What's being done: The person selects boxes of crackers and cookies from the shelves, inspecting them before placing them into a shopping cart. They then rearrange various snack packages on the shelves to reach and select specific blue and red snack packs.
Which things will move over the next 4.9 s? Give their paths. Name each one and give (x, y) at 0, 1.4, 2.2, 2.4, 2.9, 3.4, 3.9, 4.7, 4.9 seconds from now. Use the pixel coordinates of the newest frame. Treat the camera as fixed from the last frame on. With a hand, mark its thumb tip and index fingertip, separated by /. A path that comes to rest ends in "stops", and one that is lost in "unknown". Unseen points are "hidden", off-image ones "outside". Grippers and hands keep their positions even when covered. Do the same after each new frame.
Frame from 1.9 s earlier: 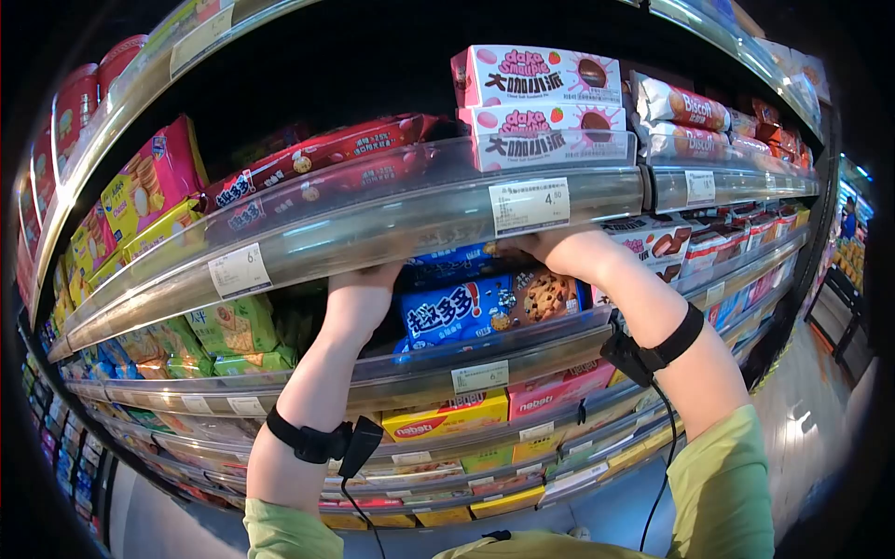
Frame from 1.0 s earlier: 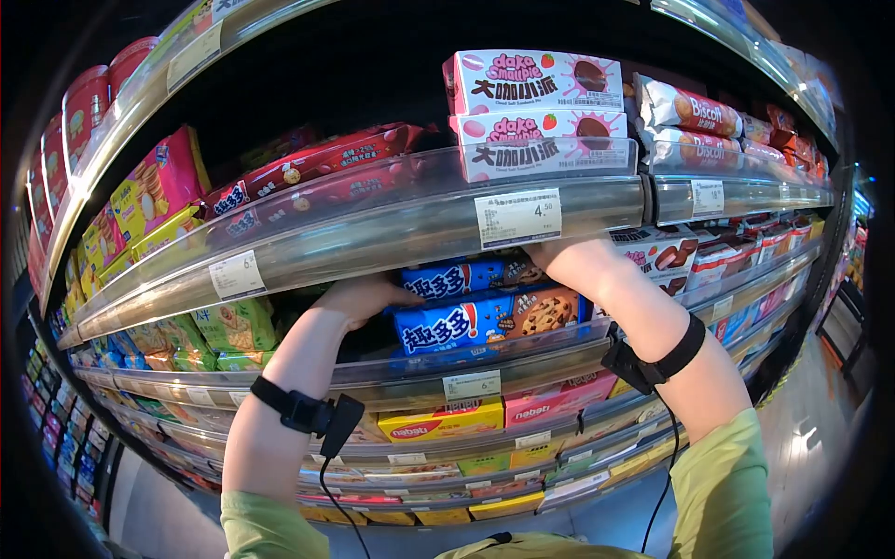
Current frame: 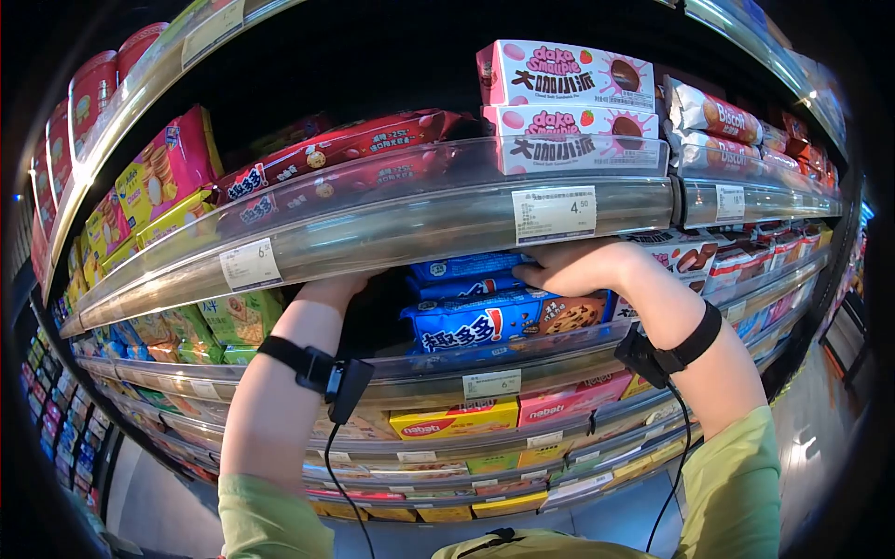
blue Chips Ahoy cookie pack: (475, 266) (471, 268) (493, 263) (489, 258) (490, 269) (508, 266) (513, 262) (521, 262) (523, 262)
left hand: (393, 216)/(382, 213) (425, 241)/(413, 219) (441, 299)/(446, 246) (432, 294)/(431, 249) (398, 228)/(411, 231) (421, 244)/(411, 234) (416, 239)/(406, 235) unknown
right hand: (516, 274)/(518, 248) (534, 278)/(530, 269) (552, 239)/(544, 225) (557, 257)/(551, 244) (552, 262)/(544, 248) (578, 273)/(577, 249) (657, 264)/(661, 231) (663, 267)/(665, 247) (665, 275)/(670, 243)

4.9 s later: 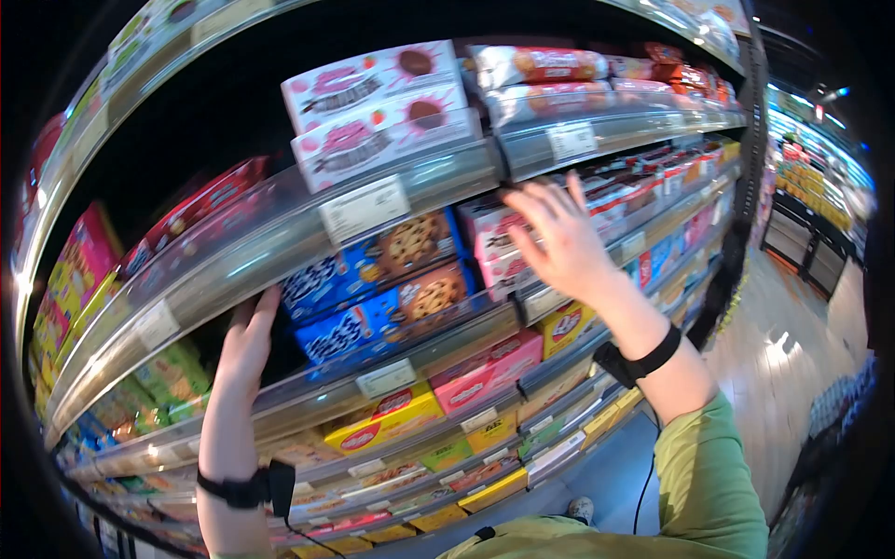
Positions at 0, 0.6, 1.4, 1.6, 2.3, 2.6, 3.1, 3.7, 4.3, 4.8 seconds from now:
left hand: (272, 289)/(260, 277) (551, 395)/(542, 357) (607, 327)/(601, 310) (405, 342)/(385, 325) (337, 353)/(340, 351) (337, 238)/(330, 203) (309, 122)/(280, 129) (303, 125)/(290, 137) (470, 259)/(478, 235) (624, 291)/(632, 273)
right hand: (515, 231)/(510, 199) (641, 266)/(636, 252) (668, 231)/(667, 227) (656, 223)/(651, 214) (625, 268)/(619, 263) (591, 196)/(583, 168) (458, 79)/(477, 72) (455, 91)/(462, 99) (598, 262)/(579, 224) (670, 225)/(666, 212)

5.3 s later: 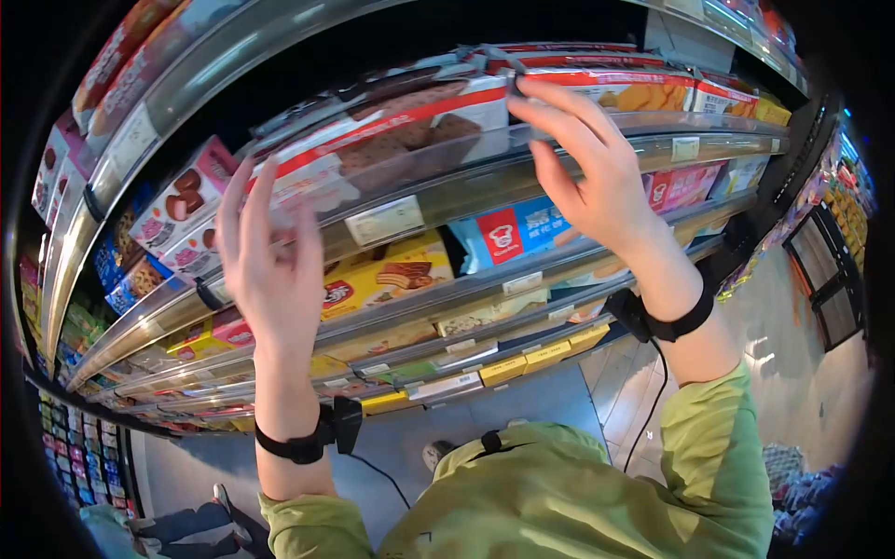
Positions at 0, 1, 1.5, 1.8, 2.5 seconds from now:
left hand: (300, 208)/(280, 169) (508, 251)/(506, 201) (514, 252)/(511, 208) (486, 373)/(490, 362) (474, 526)/(476, 525)
right hand: (538, 143)/(518, 110) (644, 205)/(662, 176) (658, 191)/(704, 172) (575, 376)/(573, 370) (639, 462)/(638, 458)

